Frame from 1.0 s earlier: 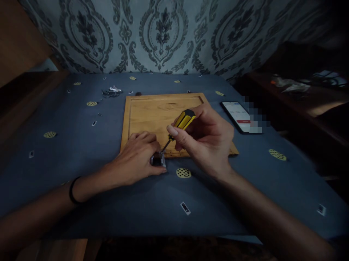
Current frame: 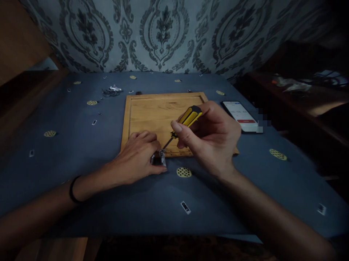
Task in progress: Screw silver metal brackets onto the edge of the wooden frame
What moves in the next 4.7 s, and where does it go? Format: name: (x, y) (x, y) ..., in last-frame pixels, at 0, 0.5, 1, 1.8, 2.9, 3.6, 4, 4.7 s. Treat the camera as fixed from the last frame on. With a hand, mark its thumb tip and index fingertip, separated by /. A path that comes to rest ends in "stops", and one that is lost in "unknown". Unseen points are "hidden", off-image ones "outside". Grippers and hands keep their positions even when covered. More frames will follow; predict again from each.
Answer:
yellow and black screwdriver: (183, 125) (178, 127) (174, 124) (184, 121) (177, 123) (175, 124) (188, 121) (179, 126)
right hand: (163, 125)/(190, 127) (159, 130)/(182, 130) (162, 134)/(177, 124) (170, 125)/(183, 127) (162, 129)/(173, 129) (162, 133)/(173, 127) (167, 127)/(189, 127) (161, 132)/(184, 131)

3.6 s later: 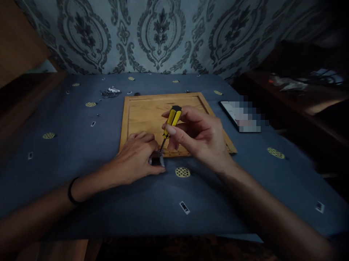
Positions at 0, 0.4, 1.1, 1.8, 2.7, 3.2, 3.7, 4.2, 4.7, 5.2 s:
yellow and black screwdriver: (171, 124) (184, 122) (175, 126) (171, 131) (176, 127) (181, 126) (177, 127) (173, 130) (187, 124) (178, 128)
right hand: (159, 133)/(170, 127) (163, 127)/(186, 127) (158, 133)/(181, 132) (155, 140)/(174, 137) (156, 134)/(179, 135) (160, 132)/(178, 132) (158, 134)/(177, 136) (160, 140)/(168, 138) (166, 126)/(186, 133) (159, 135)/(180, 138)

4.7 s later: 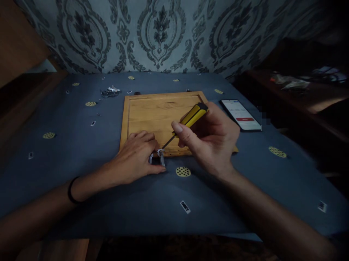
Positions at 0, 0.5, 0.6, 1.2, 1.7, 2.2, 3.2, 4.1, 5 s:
yellow and black screwdriver: (187, 123) (179, 127) (178, 127) (174, 140) (181, 130) (178, 130) (176, 128) stops
right hand: (166, 125)/(187, 132) (159, 133)/(180, 137) (158, 134)/(179, 137) (158, 144)/(172, 148) (160, 137)/(179, 139) (158, 137)/(179, 141) (156, 137)/(175, 135) stops

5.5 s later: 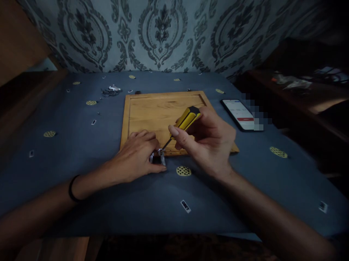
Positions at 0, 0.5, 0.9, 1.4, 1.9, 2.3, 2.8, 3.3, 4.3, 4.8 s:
yellow and black screwdriver: (183, 124) (177, 127) (176, 128) (176, 129) (179, 129) (184, 126) (179, 128) (189, 124) (176, 129) (178, 128)
left hand: (165, 167)/(156, 155) (165, 167)/(157, 155) (165, 167)/(156, 156) (165, 168)/(157, 155) (165, 167)/(156, 155) (166, 166)/(156, 155) (165, 167)/(157, 155) (165, 168)/(156, 155) (165, 168)/(158, 156) outside
right hand: (163, 129)/(186, 134) (157, 135)/(178, 135) (161, 141)/(173, 137) (159, 138)/(175, 136) (159, 137)/(180, 138) (164, 129)/(185, 136) (160, 132)/(180, 137) (169, 125)/(190, 135) (162, 131)/(180, 140) (164, 130)/(178, 139)

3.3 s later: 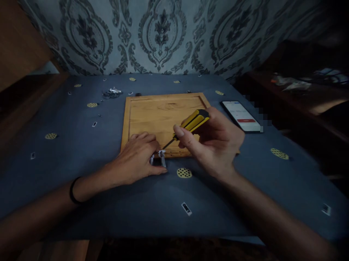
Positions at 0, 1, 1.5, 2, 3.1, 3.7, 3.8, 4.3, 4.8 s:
yellow and black screwdriver: (189, 126) (176, 131) (178, 130) (177, 130) (180, 128) stops
left hand: (165, 170)/(156, 157) (166, 170)/(158, 158) outside (121, 259)/(137, 248) (155, 172)/(149, 155) (148, 163)/(139, 148) (139, 146)/(134, 143) (123, 124)/(122, 126) (139, 173)/(136, 155)
right hand: (169, 127)/(189, 137) (162, 133)/(180, 141) (164, 132)/(179, 141) (165, 130)/(178, 141) (163, 130)/(182, 139) stops

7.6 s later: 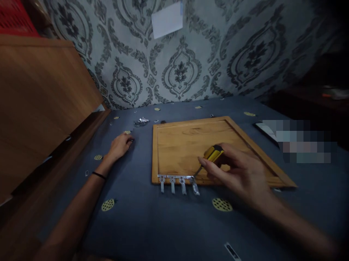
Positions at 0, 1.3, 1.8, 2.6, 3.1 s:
left hand: (130, 141)/(132, 139) (192, 168)/(187, 172) (201, 177)/(197, 177) (204, 176)/(195, 181) (204, 176)/(192, 180)
right hand: (198, 156)/(210, 166) (201, 156)/(221, 167) (204, 157)/(222, 167) (203, 158)/(218, 165) (204, 159)/(220, 167)

